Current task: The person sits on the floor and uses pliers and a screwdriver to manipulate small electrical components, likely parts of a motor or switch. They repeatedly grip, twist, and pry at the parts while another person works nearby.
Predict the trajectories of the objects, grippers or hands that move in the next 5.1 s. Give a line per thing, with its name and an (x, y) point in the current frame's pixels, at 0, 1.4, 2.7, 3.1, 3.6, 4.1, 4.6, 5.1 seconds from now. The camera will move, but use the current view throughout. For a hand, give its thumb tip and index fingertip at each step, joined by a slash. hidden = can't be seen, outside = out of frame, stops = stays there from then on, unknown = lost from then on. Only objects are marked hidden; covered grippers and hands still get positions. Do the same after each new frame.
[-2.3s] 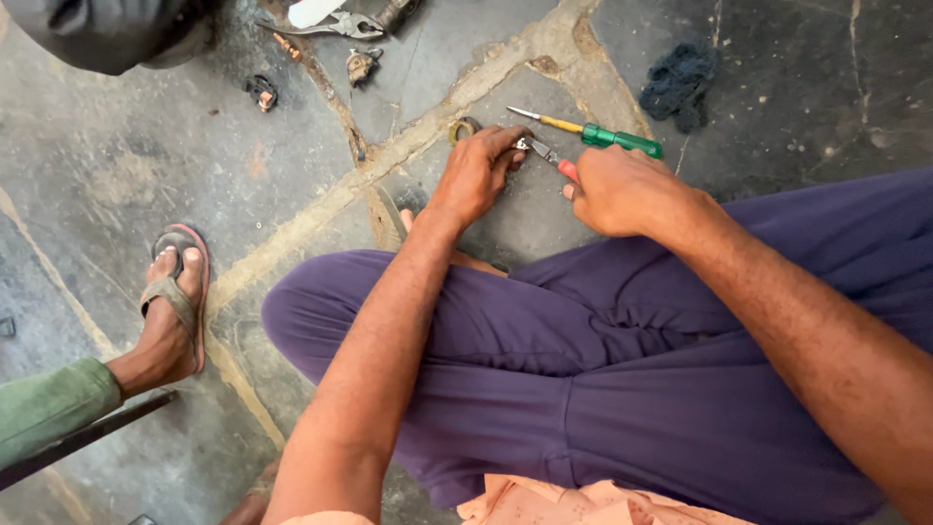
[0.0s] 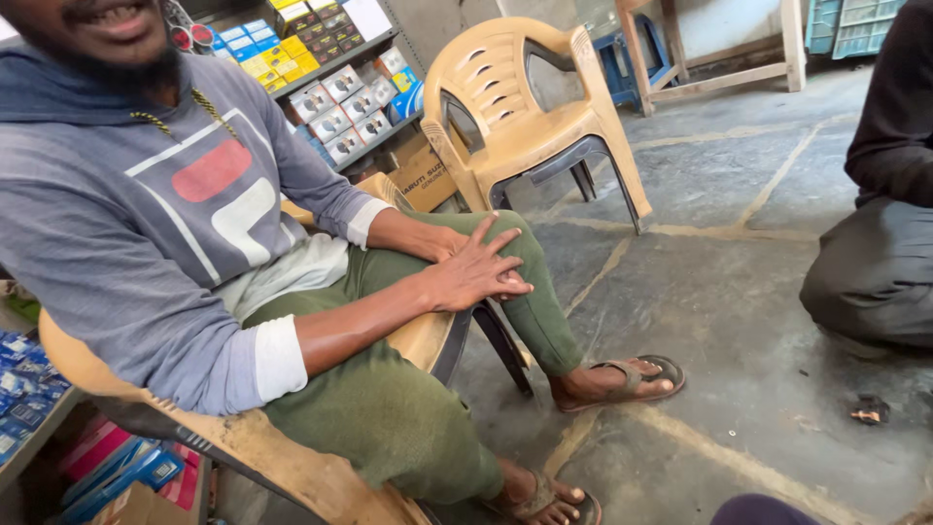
left hand: (501, 283)/(533, 283) outside outside outside outside outside outside outside

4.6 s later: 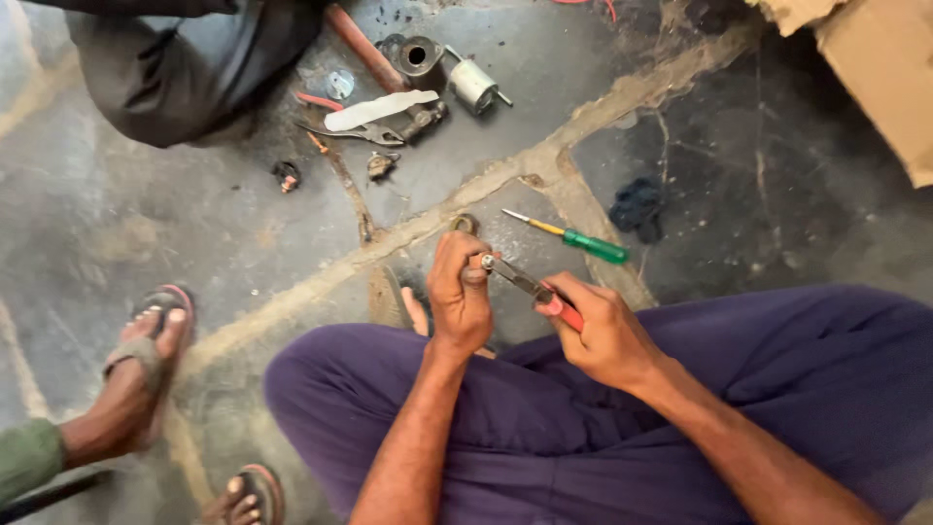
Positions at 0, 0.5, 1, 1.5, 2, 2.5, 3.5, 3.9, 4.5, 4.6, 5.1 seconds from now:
red-handled pliers: (542, 295) (553, 310) (556, 332) (543, 338) (511, 365) (477, 392) (528, 244) (522, 291) (623, 239) (625, 240) (618, 245)
small metal pin with contact: (484, 262) (517, 246) (523, 245) (524, 226) (520, 253) (528, 247) (515, 233) (515, 226) (493, 226) stops
left hand: (487, 257)/(497, 254) (506, 244)/(517, 238) (505, 245)/(533, 235) (520, 241)/(522, 219) (526, 257)/(517, 233) (528, 262)/(529, 230) (492, 235)/(529, 217) (490, 223)/(522, 208) (472, 218)/(502, 211) (473, 218)/(501, 210) (485, 220)/(501, 198)
right hand: (560, 308)/(554, 289) (565, 314)/(555, 339) (568, 312)/(565, 337) (571, 294)/(575, 309) (577, 306)/(586, 319) (577, 316)/(570, 343) (555, 301)/(554, 329) (552, 322)/(556, 351) (598, 251)/(586, 269) stops

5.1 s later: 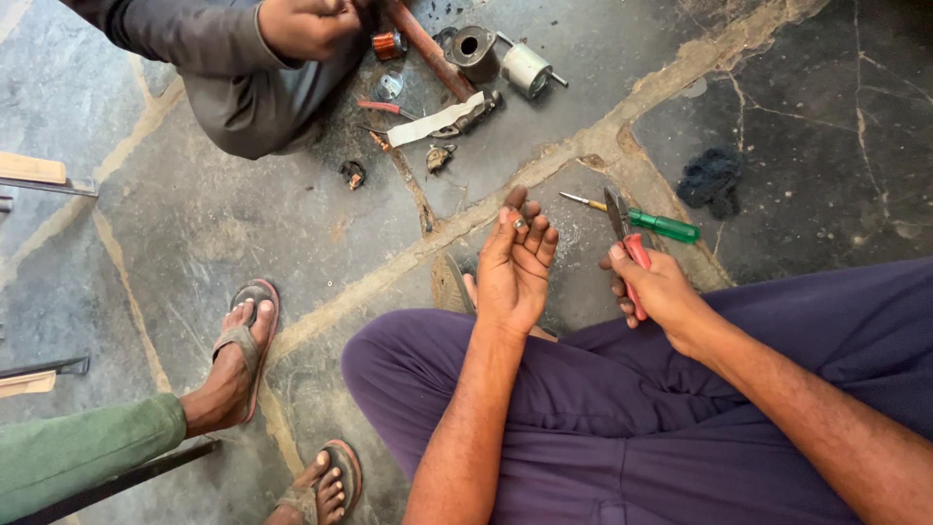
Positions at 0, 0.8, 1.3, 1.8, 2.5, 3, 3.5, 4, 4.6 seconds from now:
red-handled pliers: (625, 244) (620, 252) (619, 263) (623, 276) stops
green-handled screwdriver: (631, 217) (631, 217) (631, 217) (637, 220) (591, 243) (596, 242) (598, 241) (588, 252) (606, 246)
small metal pin with contact: (518, 222) (521, 215) (521, 208) (532, 198) (526, 193) (532, 190) (537, 195) (533, 199) (533, 206)
left hand: (503, 215)/(519, 193) (500, 214)/(519, 196) (502, 197)/(533, 194) (517, 186)/(540, 183) (508, 181)/(531, 173) (519, 181)/(540, 174) (525, 186)/(545, 180) (514, 193)/(536, 190) (513, 198)/(535, 193)
right hand: (615, 250)/(603, 268) (609, 261)/(617, 261) (629, 286)/(647, 246) (634, 245)/(661, 219) (603, 258)/(595, 228) (605, 256)/(600, 228) (601, 254)/(598, 228) (596, 248)/(580, 248) (608, 257)/(615, 238)

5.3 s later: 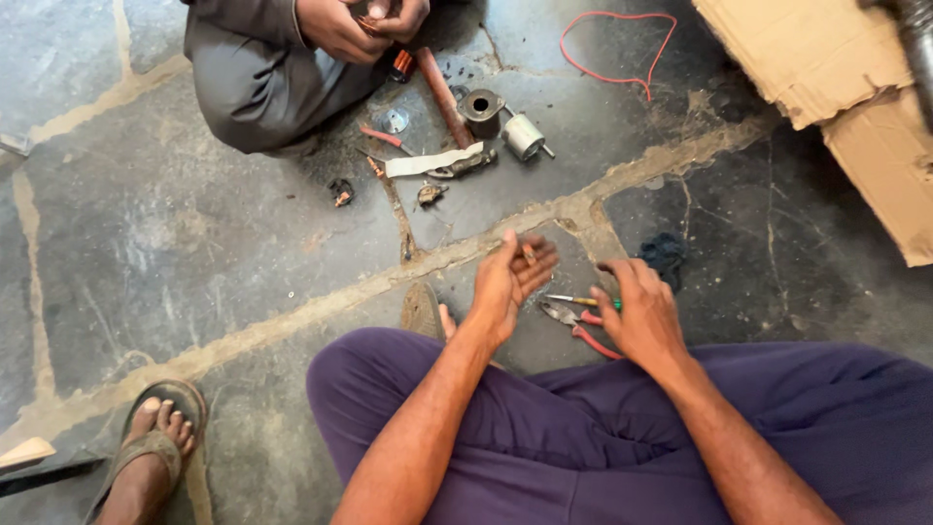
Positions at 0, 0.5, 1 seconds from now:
small metal pin with contact: (528, 254) (574, 277) (557, 268)
left hand: (507, 233)/(540, 242) (546, 245)/(581, 269) (548, 263)/(565, 254)
right hand: (597, 295)/(602, 265) (575, 295)/(579, 257) (595, 290)/(594, 264)

